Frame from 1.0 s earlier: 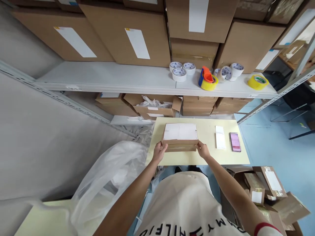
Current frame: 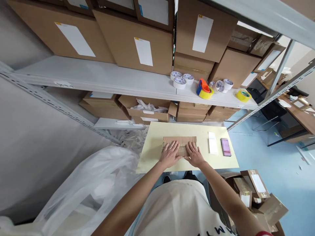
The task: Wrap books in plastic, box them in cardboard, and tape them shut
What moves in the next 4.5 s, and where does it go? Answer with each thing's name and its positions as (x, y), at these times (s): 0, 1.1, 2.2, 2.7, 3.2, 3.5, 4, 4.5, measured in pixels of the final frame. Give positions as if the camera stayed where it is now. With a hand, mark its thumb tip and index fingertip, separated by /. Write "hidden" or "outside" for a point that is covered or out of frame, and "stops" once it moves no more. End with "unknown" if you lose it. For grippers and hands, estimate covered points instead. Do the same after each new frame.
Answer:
white adhesive label: (213, 146) (210, 148) (210, 133) (211, 137) (209, 137) (209, 135) (210, 135) (211, 139)
left hand: (181, 156)/(181, 144) (207, 149)/(205, 146) (216, 136)/(216, 138) (215, 137)/(214, 141) (213, 136)/(212, 140) (210, 131)/(210, 134) (210, 130)/(210, 132) (207, 139)/(203, 140)
right hand: (183, 157)/(185, 145) (211, 159)/(208, 151) (214, 138)/(211, 140) (215, 141)/(213, 144) (216, 142)/(214, 145) (218, 145)/(215, 147) (218, 145)/(216, 141) (215, 138)/(214, 136)

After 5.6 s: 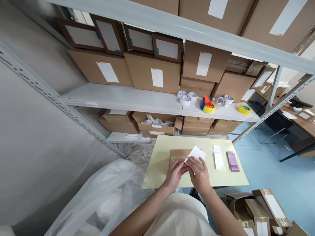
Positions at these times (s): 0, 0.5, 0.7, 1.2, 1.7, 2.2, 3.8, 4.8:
white adhesive label: (196, 157) (193, 158) (189, 157) (181, 159) (191, 166) (198, 161) (189, 156) (187, 161)
left hand: (185, 161)/(184, 164) (183, 162)/(183, 165) (183, 163)/(182, 167) (184, 167)/(182, 173) (182, 161)/(179, 168) (176, 156)/(173, 160) (169, 134)/(167, 131) (179, 161)/(177, 166)
right hand: (189, 166)/(183, 161) (187, 168)/(181, 163) (185, 170)/(180, 166) (184, 169)/(183, 171) (196, 165)/(196, 169) (208, 158)/(208, 164) (195, 155)/(195, 160) (196, 162)/(194, 163)

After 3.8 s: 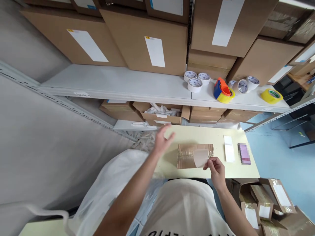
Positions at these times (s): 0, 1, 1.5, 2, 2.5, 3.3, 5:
small taped cardboard box: (195, 156) (195, 156) (195, 156) (195, 156) (195, 156) (195, 156) (208, 155)
white adhesive label: (201, 158) (199, 161) (197, 157) (197, 155) (196, 155) (197, 154) (208, 155)
left hand: (177, 132)/(174, 127) (189, 162)/(187, 166) (188, 159)/(186, 156) (187, 157)/(185, 153) (185, 157)/(182, 153) (196, 171)/(198, 157) (206, 150)/(196, 141)
right hand: (209, 159)/(207, 162) (209, 163)/(206, 163) (206, 157)/(204, 157) (205, 156)/(203, 155) (206, 159)/(205, 155) (194, 171)/(196, 157) (232, 162)/(231, 154)

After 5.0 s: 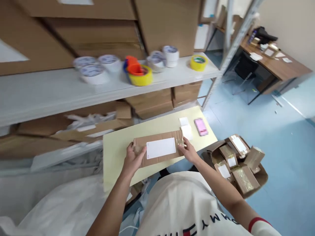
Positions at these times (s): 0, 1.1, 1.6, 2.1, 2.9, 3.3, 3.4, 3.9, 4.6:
small taped cardboard box: (159, 148) (262, 172) (233, 176) (233, 176) hidden hidden hidden hidden hidden
white adhesive label: (161, 147) (263, 175) (233, 177) (233, 177) hidden hidden hidden hidden hidden
left hand: (146, 146)/(136, 141) (255, 162)/(253, 154) (226, 157)/(223, 153) (180, 171)/(177, 167) outside outside outside unknown

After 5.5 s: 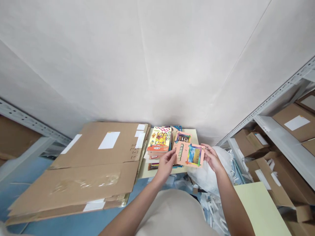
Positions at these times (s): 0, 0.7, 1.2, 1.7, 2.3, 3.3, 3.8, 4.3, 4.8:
small peach book with landscape cover: (190, 155) (210, 167) (254, 197) outside outside outside outside outside outside
left hand: (179, 153)/(178, 150) (200, 164)/(198, 161) (245, 196)/(242, 193) outside/(281, 235) outside/(285, 233) outside outside outside outside
right hand: (204, 149)/(201, 146) (217, 171)/(215, 173) (268, 207)/(261, 202) outside outside outside outside outside outside

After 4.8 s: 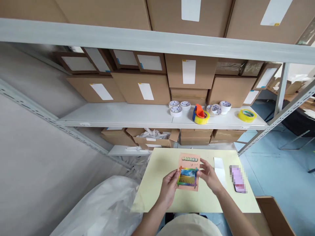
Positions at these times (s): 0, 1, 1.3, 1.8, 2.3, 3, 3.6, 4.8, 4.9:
orange and blue tape dispenser with yellow tape: (200, 115) (200, 115) (200, 115) (200, 115) (200, 115) (200, 115) (200, 115) (202, 169) (202, 169)
small peach book with landscape cover: (188, 172) (165, 176) (161, 171) (161, 162) stops
left hand: (181, 171)/(184, 170) (161, 182)/(159, 179) (157, 179)/(156, 175) (158, 172)/(157, 165) (158, 172)/(155, 165) (159, 161)/(159, 157) (199, 115)/(194, 112) (201, 175)/(196, 169) (200, 182)/(195, 175)
right hand: (197, 170)/(197, 158) (168, 182)/(170, 172) (163, 178)/(167, 170) (167, 168)/(168, 163) (166, 169)/(167, 161) (177, 157)/(178, 152) (201, 113)/(204, 110) (202, 176)/(208, 168) (203, 177)/(210, 169)

